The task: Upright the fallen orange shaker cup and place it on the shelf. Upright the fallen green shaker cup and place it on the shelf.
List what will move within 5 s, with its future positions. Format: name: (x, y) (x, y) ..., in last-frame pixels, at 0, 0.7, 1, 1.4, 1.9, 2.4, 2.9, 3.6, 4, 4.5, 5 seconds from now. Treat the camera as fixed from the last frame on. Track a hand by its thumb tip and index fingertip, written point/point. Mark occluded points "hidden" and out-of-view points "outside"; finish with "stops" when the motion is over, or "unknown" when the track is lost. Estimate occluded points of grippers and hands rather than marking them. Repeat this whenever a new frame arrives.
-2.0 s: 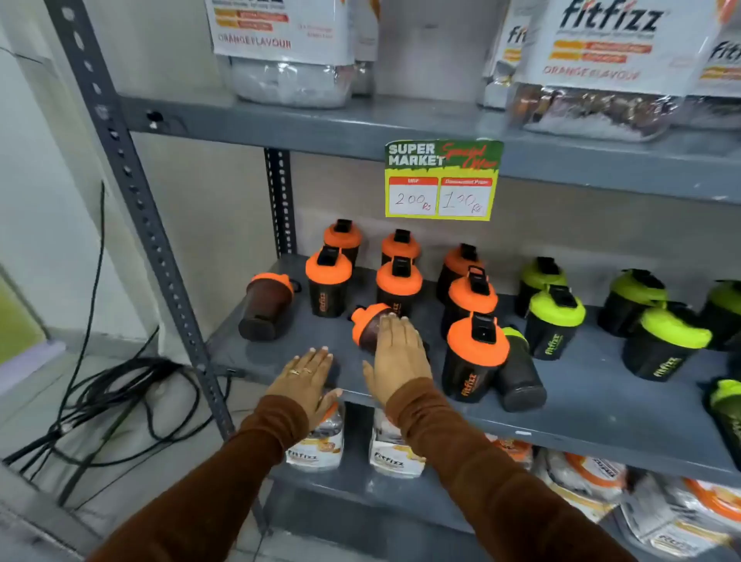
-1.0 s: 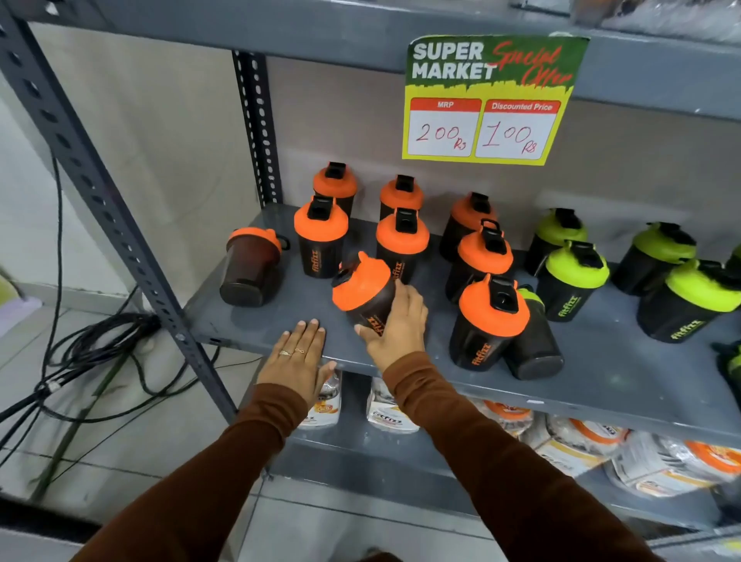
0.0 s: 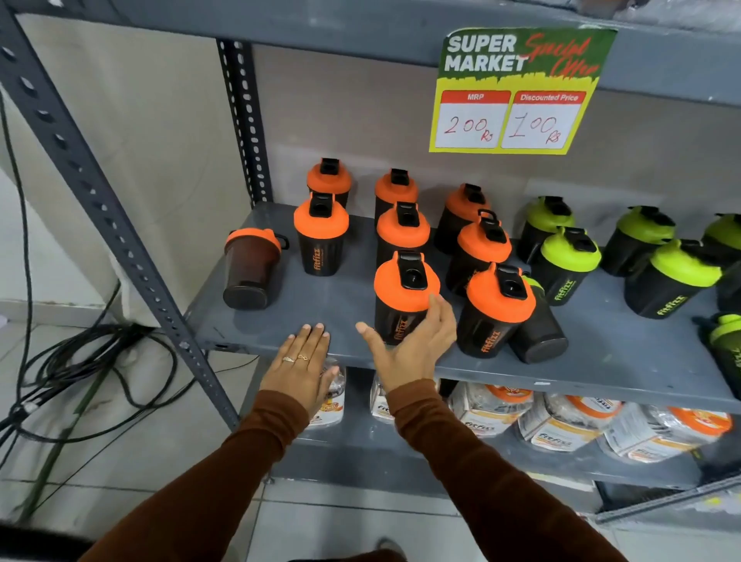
black shaker cup with orange lid: (251, 268) (250, 264) (252, 263) (281, 269) (289, 281) (280, 282) stops
black shaker cup with green lid: (537, 323) (537, 323) (537, 323) (537, 323) (537, 323) (537, 323) (538, 321) (545, 325) (553, 325) (603, 328) (608, 331)
left hand: (334, 355)/(317, 349) (252, 375)/(243, 351) (255, 378)/(244, 348) (256, 375)/(243, 345) (261, 380)/(242, 348) (393, 419)/(391, 400) (472, 387)/(436, 376) (457, 371)/(444, 342) (462, 366)/(449, 335) (447, 381)/(436, 355) (453, 376)/(441, 348)
right hand: (361, 313)/(429, 290) (224, 275)/(272, 266) (220, 272)/(282, 262) (257, 305)/(294, 269) (284, 327)/(308, 279) (418, 363)/(413, 362) (553, 307)/(573, 309) (559, 313)/(570, 323) (557, 322)/(571, 324) (578, 349)/(636, 338) (575, 355)/(633, 342)

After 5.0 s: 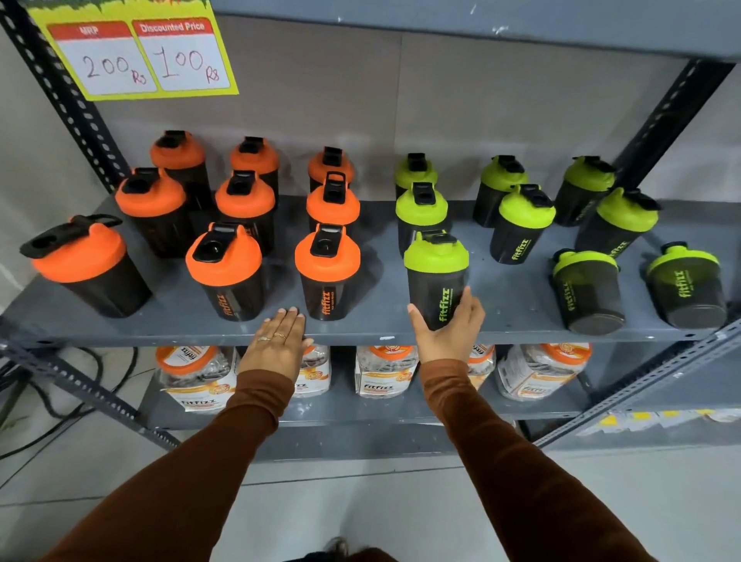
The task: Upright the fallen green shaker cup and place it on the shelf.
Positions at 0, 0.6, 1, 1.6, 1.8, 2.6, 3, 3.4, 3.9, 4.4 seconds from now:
black shaker cup with green lid: (587, 291) (587, 291) (587, 291) (593, 274) (576, 273) (548, 271) (537, 272) stops
black shaker cup with green lid: (687, 286) (687, 286) (687, 286) (687, 286) (687, 286) (687, 286) (691, 272) (675, 269) (654, 279) (660, 277)
left hand: (304, 341)/(294, 315) (297, 357)/(289, 333) (412, 380)/(423, 355) (505, 342)/(477, 326) (513, 338)/(477, 334) (509, 334)/(475, 321) (517, 325)/(477, 321) (507, 337)/(483, 306) (510, 330)/(487, 298) (549, 317)/(500, 283)
right hand: (411, 305)/(466, 286) (409, 300)/(458, 285) (463, 291)/(497, 275) (591, 282)/(620, 244) (563, 291)/(606, 251) (583, 274)/(607, 253) (663, 281)/(702, 253) (647, 288)/(713, 268) (626, 303)/(679, 284) (628, 304)/(704, 282)

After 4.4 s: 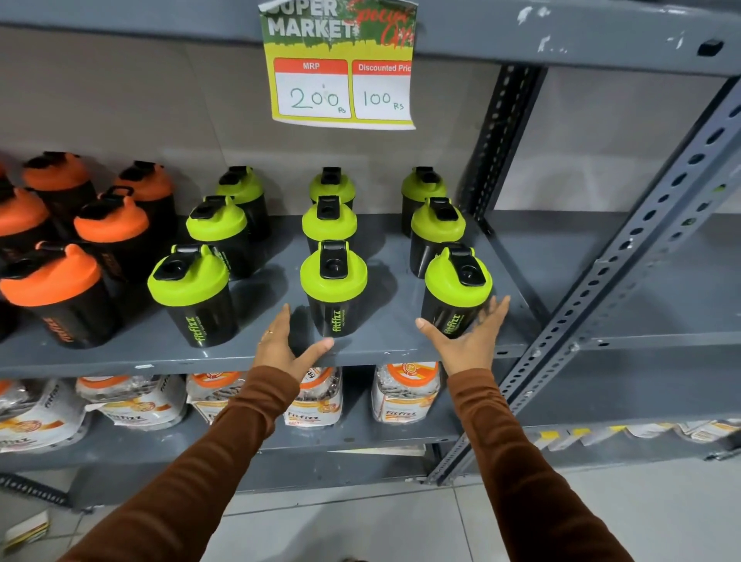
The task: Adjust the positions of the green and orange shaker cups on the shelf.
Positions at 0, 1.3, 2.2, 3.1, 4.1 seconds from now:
left hand: (329, 338)/(286, 302) (353, 338)/(322, 305) (352, 336)/(321, 307) (311, 340)/(285, 314) (106, 339)/(16, 300)
right hand: (418, 322)/(502, 296) (425, 335)/(459, 310) (428, 336)/(457, 315) (356, 365)/(388, 336) (176, 338)/(232, 298)

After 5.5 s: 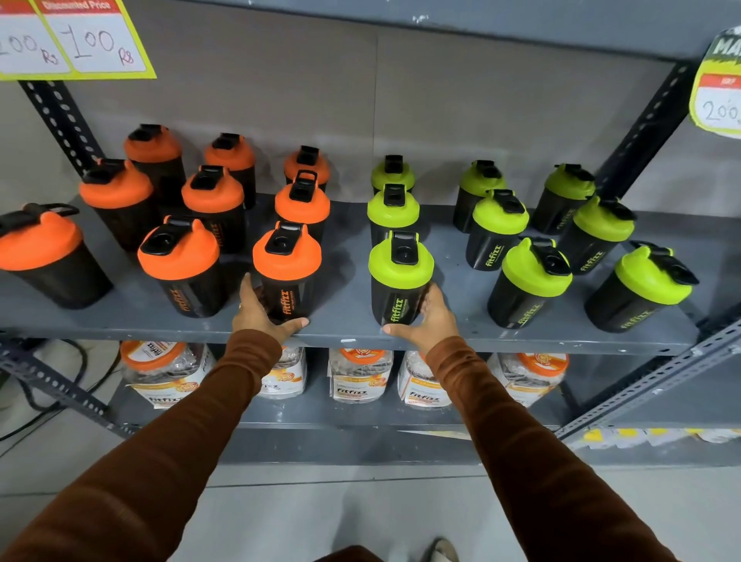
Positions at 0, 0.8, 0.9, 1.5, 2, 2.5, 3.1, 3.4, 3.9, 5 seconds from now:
black shaker cup with orange lid: (185, 268) (185, 268) (185, 268) (185, 268) (196, 266) stops
black shaker cup with orange lid: (51, 257) (51, 257) (51, 257) (51, 257) (51, 257) (59, 257) (67, 261) (68, 260) (73, 260) (80, 261)
left hand: (309, 323)/(252, 278) (304, 318)/(265, 285) (306, 318)/(266, 284) (257, 331)/(233, 312) (84, 312)/outside (90, 304)/(50, 265) (92, 313)/(67, 273) (97, 310)/(75, 277) (99, 310)/(76, 280) (101, 314)/(82, 285)
right hand: (381, 330)/(414, 284) (381, 327)/(412, 289) (380, 329)/(414, 286) (274, 337)/(286, 330) (154, 320)/(222, 274) (174, 312)/(225, 280) (173, 313)/(219, 287) (175, 314)/(219, 289) stops

